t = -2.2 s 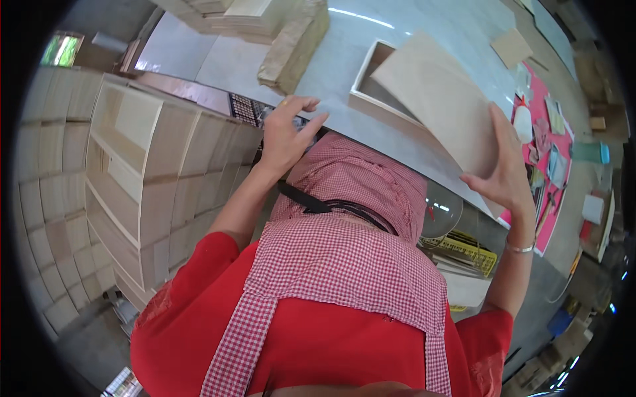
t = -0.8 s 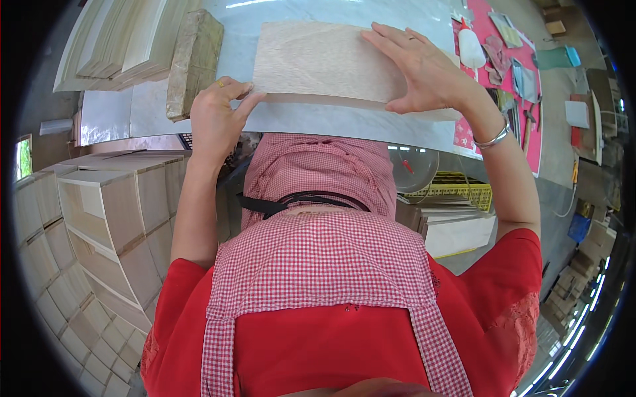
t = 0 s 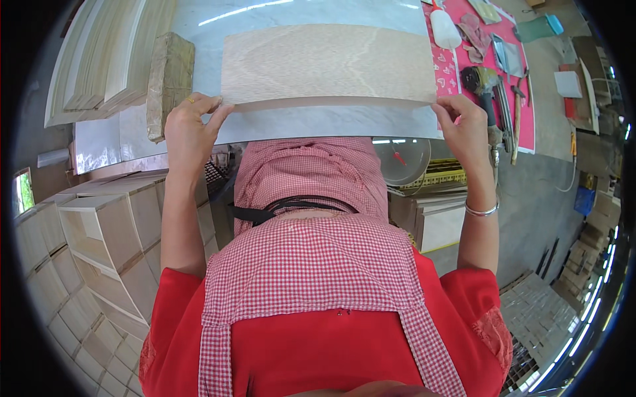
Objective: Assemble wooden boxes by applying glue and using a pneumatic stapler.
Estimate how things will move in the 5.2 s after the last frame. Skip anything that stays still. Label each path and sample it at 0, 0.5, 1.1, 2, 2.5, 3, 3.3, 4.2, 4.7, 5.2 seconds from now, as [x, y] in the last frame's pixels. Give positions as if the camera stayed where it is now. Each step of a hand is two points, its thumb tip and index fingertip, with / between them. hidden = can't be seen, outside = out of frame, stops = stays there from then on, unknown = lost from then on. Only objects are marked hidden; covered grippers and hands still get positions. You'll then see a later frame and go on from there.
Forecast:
thin plywood panel: [328, 62] [331, 62] [324, 60] [326, 57] [318, 56] [324, 69] [319, 68] [297, 74] [282, 72] [280, 72]
wooden box frame: [328, 101] [330, 101] [255, 107] [260, 104] [253, 107] [330, 109] [323, 110] [305, 114] [281, 117] [277, 118]
yellow pneumatic stapler: [482, 89] [482, 89] [485, 85] [489, 122] [483, 123] [446, 113] [437, 111] [417, 103] [312, 111] [311, 113]
left hand: [229, 107]/[218, 102] [223, 114]/[212, 106] [404, 93]/[400, 49] [401, 97]/[406, 56] [392, 96]/[396, 49] [280, 113]/[274, 59] [281, 110]/[274, 58] [263, 113]/[252, 65] [260, 116]/[258, 68] [260, 114]/[259, 65]
right hand: [438, 106]/[439, 103] [433, 109]/[437, 105] [483, 100]/[497, 95] [478, 140]/[484, 141] [471, 141]/[476, 145] [439, 135]/[449, 136] [429, 137]/[440, 135] [412, 131]/[427, 129] [323, 146]/[345, 130] [321, 146]/[342, 134]

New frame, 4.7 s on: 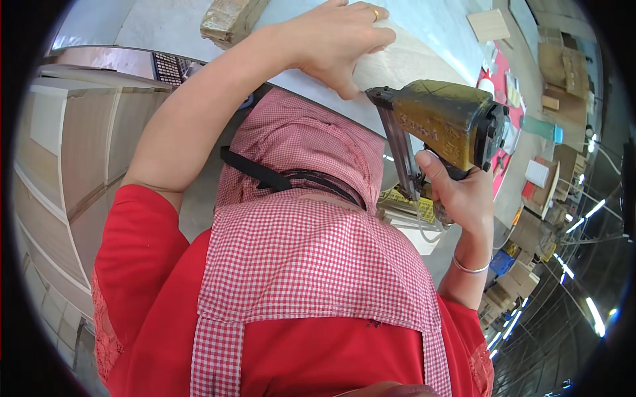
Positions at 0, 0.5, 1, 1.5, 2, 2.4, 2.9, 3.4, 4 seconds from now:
thin plywood panel: [402, 65] [400, 63] [361, 41] [429, 51] [420, 66] [419, 74] [419, 79] [417, 81] [413, 74]
wooden box frame: [373, 99] [367, 97] [294, 108] [398, 68] [383, 72] [383, 81] [382, 87] [380, 89] [391, 95]
yellow pneumatic stapler: [442, 129] [440, 130] [481, 154] [480, 185] [475, 182] [472, 180] [482, 181] [483, 172] [493, 179]
left hand: [353, 85]/[376, 42] [354, 83]/[378, 39] [311, 122]/[276, 48] [406, 5]/outside outside outside outside outside [348, 13]/outside
right hand: [418, 153]/[426, 146] [414, 152]/[420, 148] [457, 168]/[460, 165] [462, 200]/[476, 189] [458, 196]/[468, 185] [454, 194]/[462, 186] [467, 195]/[474, 184] [471, 185]/[473, 179] [479, 188]/[481, 188]

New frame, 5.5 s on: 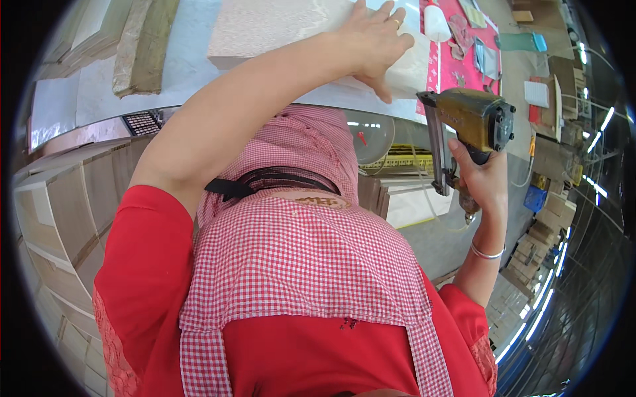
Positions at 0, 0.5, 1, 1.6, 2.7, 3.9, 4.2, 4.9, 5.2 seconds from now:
thin plywood panel: [313, 22] [354, 36] [359, 33] [362, 34] [335, 33] [376, 43] [377, 44] [356, 24] [346, 22]
wooden box frame: [234, 63] [339, 74] [344, 71] [350, 73] [262, 65] [257, 53] [258, 54] [356, 62] [337, 57]
yellow pneumatic stapler: [469, 124] [445, 106] [443, 97] [443, 104] [453, 96] [454, 109] [452, 107] [470, 147] [462, 150]
left hand: [375, 73]/[387, 25] [316, 51]/[323, 7] [317, 52]/[323, 14] [319, 56]/[323, 20] [276, 94]/[279, 5] [352, 68]/[351, 33] [352, 70]/[349, 37] [326, 54]/[328, 7] [412, 172]/[408, 152]
right hand: [451, 142]/[458, 145] [426, 128]/[433, 127] [422, 116]/[428, 119] [423, 118]/[428, 121] [430, 113]/[435, 114] [431, 130]/[440, 122] [430, 124]/[435, 124] [455, 153]/[454, 155] [448, 155]/[442, 159]

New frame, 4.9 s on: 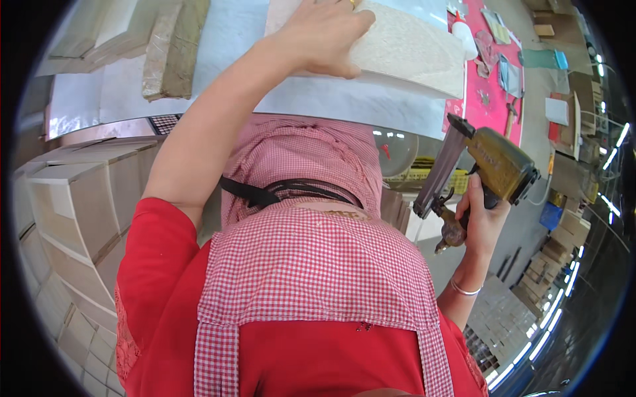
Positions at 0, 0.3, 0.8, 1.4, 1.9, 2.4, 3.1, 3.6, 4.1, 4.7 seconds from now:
wooden box frame: [383, 79] [364, 74] stops
yellow pneumatic stapler: [489, 169] [481, 171] [490, 171] [480, 132] [479, 124] stops
strip of staples: hidden hidden hidden hidden hidden hidden [515, 80] [522, 82] [517, 89] [501, 80]
left hand: [353, 71]/[355, 23] [432, 192]/[430, 172] [456, 212]/[448, 192] [413, 192]/[404, 181] [419, 183]/[411, 180] [415, 184]/[404, 172] [414, 187]/[406, 176] [417, 189]/[408, 178] [419, 190]/[409, 177] [418, 191]/[403, 176]
right hand: [474, 174]/[473, 176] [468, 175]/[462, 178] [477, 174]/[470, 179] [490, 132]/[477, 143] [511, 102]/[510, 107] [500, 98]/[501, 104] [511, 85]/[508, 89] [515, 83]/[513, 87] [515, 83]/[513, 90] [499, 87]/[499, 92]

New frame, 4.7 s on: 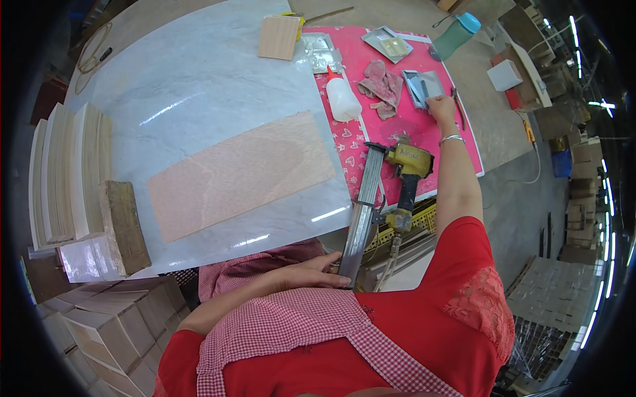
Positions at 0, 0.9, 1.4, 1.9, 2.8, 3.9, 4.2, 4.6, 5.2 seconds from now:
strip of staples: [425, 89] [427, 94] [434, 91] [432, 117] [373, 157] [370, 154] [368, 156] hidden hidden
left hand: [350, 280]/[349, 261] [350, 281]/[349, 262] [348, 282]/[351, 261] [351, 283]/[352, 263] [351, 286]/[351, 262] [350, 286]/[350, 262] [352, 289]/[352, 260] [343, 291]/[339, 258] [344, 271]/[340, 255]
right hand: [426, 98]/[431, 103] [430, 93]/[434, 98] [425, 104]/[431, 108] [432, 109]/[442, 102] [370, 167]/[378, 154] [365, 166]/[370, 155] [360, 170]/[370, 150] [407, 165]/[425, 162] [396, 205]/[410, 200]

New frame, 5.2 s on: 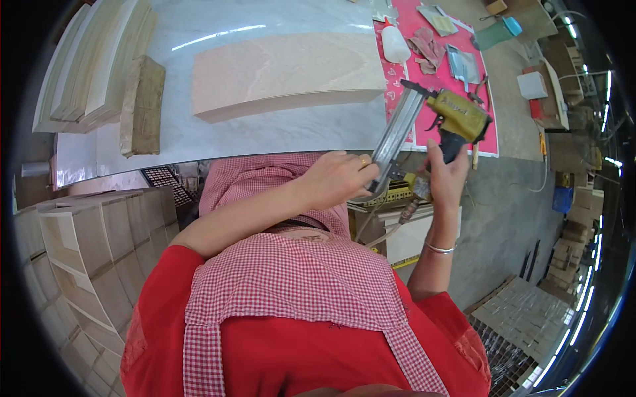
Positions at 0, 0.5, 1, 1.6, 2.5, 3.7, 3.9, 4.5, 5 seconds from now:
thin plywood panel: [288, 67] [280, 64] [285, 63] [278, 65] [294, 62] [255, 68] [253, 61] [251, 53] [252, 55]
wooden box frame: [290, 101] [325, 101] [328, 99] [331, 100] [302, 99] [264, 103] [256, 104] [248, 102] [238, 89]
yellow pneumatic stapler: [447, 121] [451, 105] [440, 102] [433, 95] [369, 89] [326, 74] [282, 81] [256, 80] [255, 80]
left hand: [366, 195]/[368, 175] [361, 87]/[354, 48] [359, 90]/[357, 58] [357, 93]/[356, 59] [276, 88]/[271, 45] [215, 112]/[208, 57] [217, 110]/[220, 60] [230, 110]/[223, 41] [244, 108]/[210, 47]
right hand: [430, 140]/[441, 141] [440, 126]/[447, 134] [428, 120]/[436, 117] [425, 113]/[433, 112] [358, 112]/[372, 104] [316, 105]/[336, 106] [276, 110]/[298, 106] [250, 114]/[275, 107] [246, 111]/[271, 107]

